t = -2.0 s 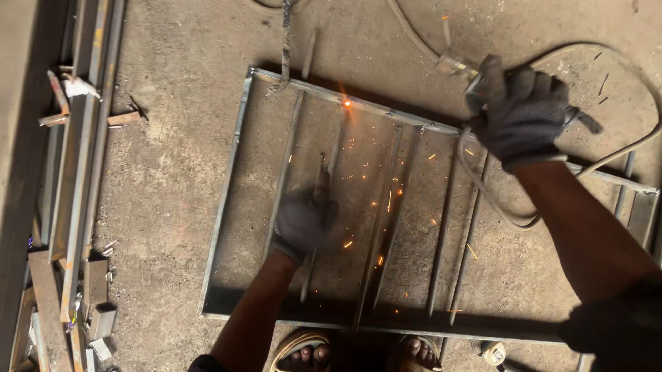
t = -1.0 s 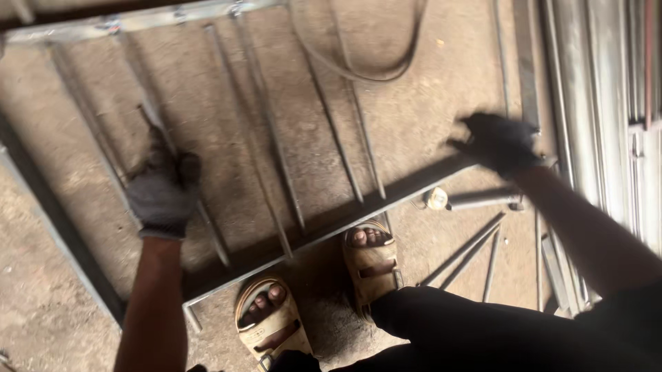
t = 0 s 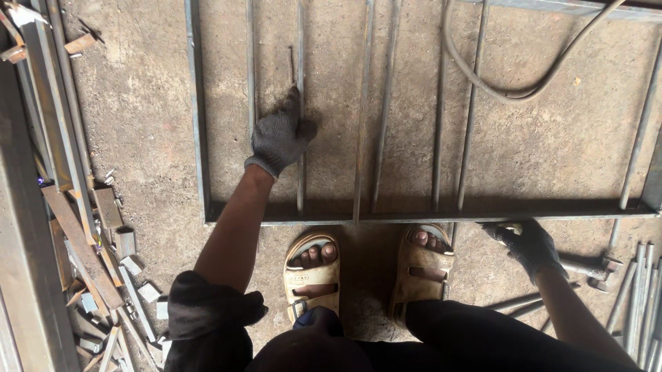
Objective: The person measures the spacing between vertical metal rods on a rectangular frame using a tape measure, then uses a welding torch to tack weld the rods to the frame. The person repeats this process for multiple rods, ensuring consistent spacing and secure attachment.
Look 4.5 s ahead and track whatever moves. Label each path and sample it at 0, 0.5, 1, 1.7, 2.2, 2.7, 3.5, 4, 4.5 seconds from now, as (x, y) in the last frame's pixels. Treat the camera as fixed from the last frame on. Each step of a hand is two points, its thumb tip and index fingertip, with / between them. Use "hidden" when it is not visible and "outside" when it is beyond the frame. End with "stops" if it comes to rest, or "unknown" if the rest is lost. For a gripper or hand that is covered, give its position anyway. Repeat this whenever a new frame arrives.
small tape measure with strap: (508, 231) (503, 235) (555, 209) (498, 173) (495, 173) stops
left hand: (311, 123)/(290, 85) (304, 121)/(288, 84) (331, 124)/(307, 81) (365, 95)/(351, 50) (370, 90)/(352, 68) (367, 91)/(349, 54) (366, 90)/(348, 76) (367, 91)/(349, 65) (369, 91)/(349, 56)
right hand: (492, 230)/(502, 223) (484, 234)/(495, 228) (556, 209)/(546, 189) (491, 171)/(483, 149) (488, 171)/(480, 151) (486, 170)/(477, 154) (482, 169)/(474, 153) stops

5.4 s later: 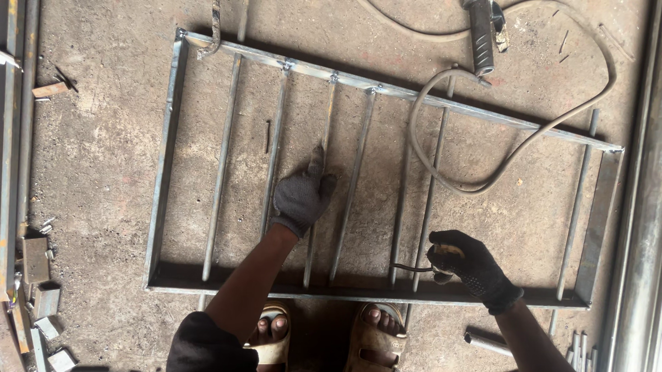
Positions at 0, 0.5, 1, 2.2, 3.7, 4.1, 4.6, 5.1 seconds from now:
small tape measure with strap: (446, 258) (455, 228) (290, 109) (416, 88) (391, 100) (387, 106) stops
round steel rod with rust tint: (320, 184) (318, 184) (318, 172) (315, 177) (313, 171) (314, 170) (313, 174) (312, 178)
right hand: (436, 257)/(429, 238) (445, 227)/(439, 208) (283, 118)/(284, 93) (388, 88)/(415, 83) (397, 109)/(391, 99) (392, 118)/(391, 114) (390, 115)/(385, 106) (390, 119)/(384, 107)

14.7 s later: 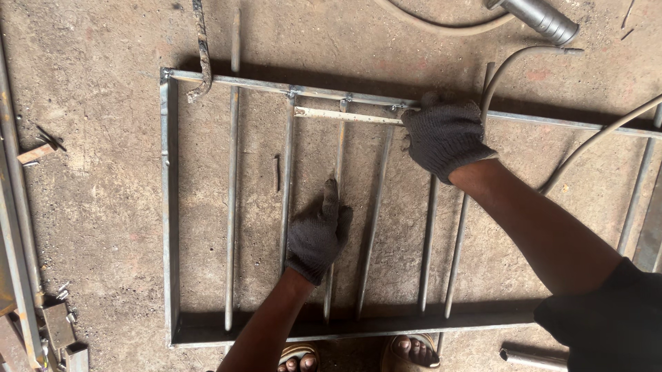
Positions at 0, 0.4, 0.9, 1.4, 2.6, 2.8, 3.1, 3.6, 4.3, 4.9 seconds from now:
small tape measure with strap: (415, 116) (415, 116) (414, 116) (413, 116) (413, 116) (413, 116) (414, 115) (414, 114) (414, 114) (431, 131)
right hand: (416, 134)/(417, 121) (411, 137)/(415, 118) (411, 136)/(414, 118) (411, 137)/(413, 119) (412, 135)/(414, 120) (415, 132)/(416, 120) (413, 136)/(416, 118) (413, 133)/(415, 118) (405, 125)/(406, 130) (412, 159)/(407, 121)

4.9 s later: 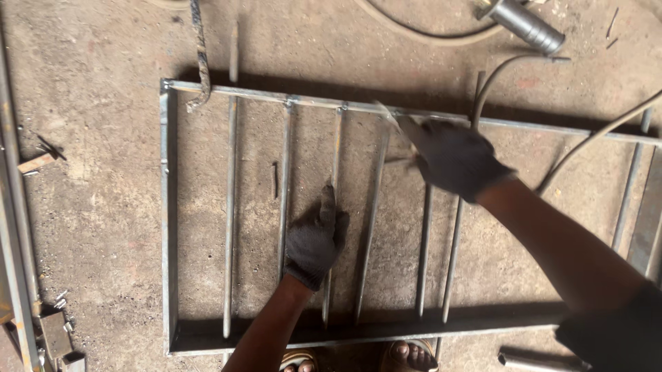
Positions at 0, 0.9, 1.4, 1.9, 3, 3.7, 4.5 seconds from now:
welding electrode holder with cable: (520, 21) (509, 21) (541, 38) (474, 217) (405, 193) (401, 191) (406, 196)
small tape measure with strap: (426, 139) (410, 238) stops
left hand: (346, 213)/(328, 185) (340, 205)/(324, 177) (340, 205)/(320, 175) (343, 205)/(328, 177) stops
right hand: (408, 166)/(403, 130) (480, 53)/(511, 23) (507, 73)/(547, 31) (459, 213)/(471, 187) (400, 192)/(413, 170) (397, 192)/(409, 171) (408, 198)/(414, 171)

